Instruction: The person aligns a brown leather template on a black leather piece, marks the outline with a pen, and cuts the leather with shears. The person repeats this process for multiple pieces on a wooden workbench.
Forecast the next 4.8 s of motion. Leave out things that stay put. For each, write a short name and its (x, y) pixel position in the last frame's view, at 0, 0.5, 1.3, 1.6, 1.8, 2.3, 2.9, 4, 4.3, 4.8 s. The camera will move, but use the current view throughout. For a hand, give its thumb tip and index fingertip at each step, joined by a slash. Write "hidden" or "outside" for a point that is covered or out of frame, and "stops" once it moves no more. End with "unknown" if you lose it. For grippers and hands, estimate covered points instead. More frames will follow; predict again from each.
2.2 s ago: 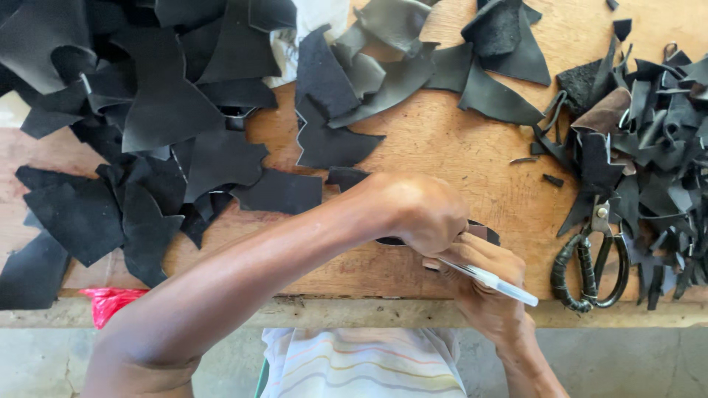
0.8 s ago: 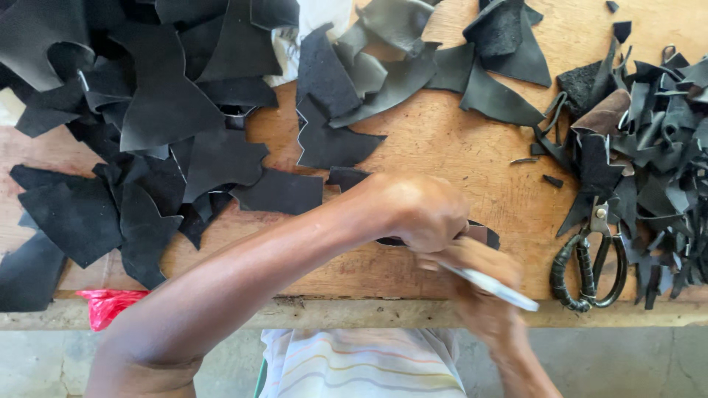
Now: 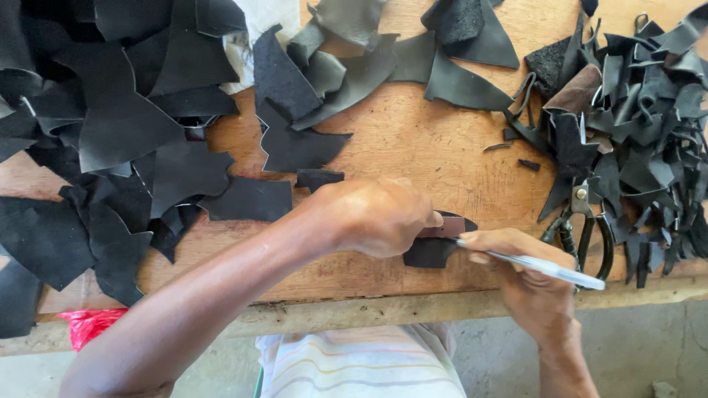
white ballpoint pen: (537, 265) (506, 231) (438, 227) (436, 241) (456, 279) (522, 245) (474, 232) (467, 214) (497, 175) (421, 114)
brown leather template strip: (440, 228) (438, 228) (409, 233) (408, 244) (401, 265) stops
small black leather piece: (431, 250) (427, 250) (418, 251) (413, 223) (417, 228) (416, 228) (420, 223) (417, 234) (423, 229) (422, 225)
long jagged black leather piece: (321, 180) (330, 193) (331, 194) (328, 194) (328, 194) (326, 194) (322, 195) (322, 195) (323, 195) (308, 186)
left hand: (409, 229)/(432, 232) (386, 241)/(428, 221) (391, 252)/(393, 212) (387, 239)/(390, 214) (388, 233)/(392, 215) (393, 239)/(395, 212) (397, 243)/(401, 216) (399, 244)/(403, 216) (397, 242)/(400, 217) (378, 230)/(382, 196)
right hand: (477, 254)/(471, 241) (477, 231)/(469, 221) (426, 247)/(429, 220) (429, 257)/(426, 230) (439, 277)/(430, 250) (441, 244)/(443, 230) (427, 242)/(435, 230) (424, 225)/(435, 218) (436, 203)/(450, 195) (431, 264)/(440, 224)

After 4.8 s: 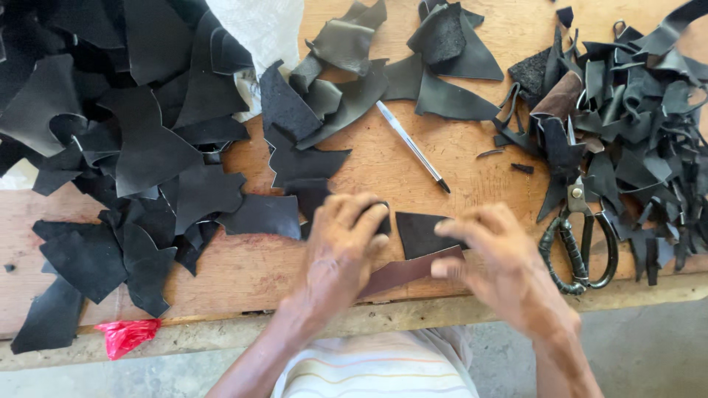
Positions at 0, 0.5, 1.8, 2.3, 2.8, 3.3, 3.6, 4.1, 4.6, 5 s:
brown leather template strip: (404, 272) (413, 271) stops
small black leather piece: (425, 234) (434, 232) (410, 184) (425, 190) (423, 189) (426, 187) (427, 188) (429, 189) (428, 188) (440, 201)
black-handled shears: (577, 217) (577, 217) (507, 282) (472, 292) (464, 286) (467, 286) (465, 288) (465, 288) (464, 287) (473, 286)
left hand: (384, 241)/(384, 208) (411, 240)/(413, 210) (428, 203)/(424, 187) (442, 202)/(440, 189) (436, 199)/(437, 193) (442, 198)/(447, 197) (444, 200)/(446, 200) (446, 203)/(449, 204) (448, 205)/(450, 207) (458, 217)/(462, 221)
right hand: (436, 272)/(442, 232) (436, 285)/(439, 253) (485, 337)/(480, 325) (453, 335)/(460, 338) (445, 327)/(456, 337) (449, 327)/(456, 338) (447, 332)/(455, 336) (449, 333)/(453, 336) (442, 330)/(453, 338) (451, 326)/(455, 331)

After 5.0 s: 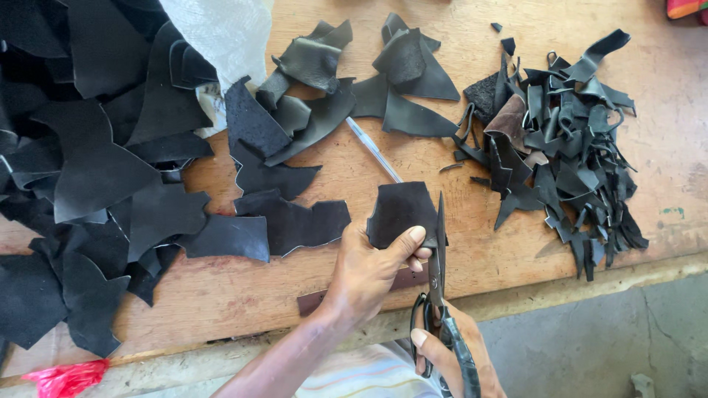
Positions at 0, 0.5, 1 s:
left hand: (421, 229)/(423, 232) (419, 229)/(422, 232) (418, 224)/(413, 215)

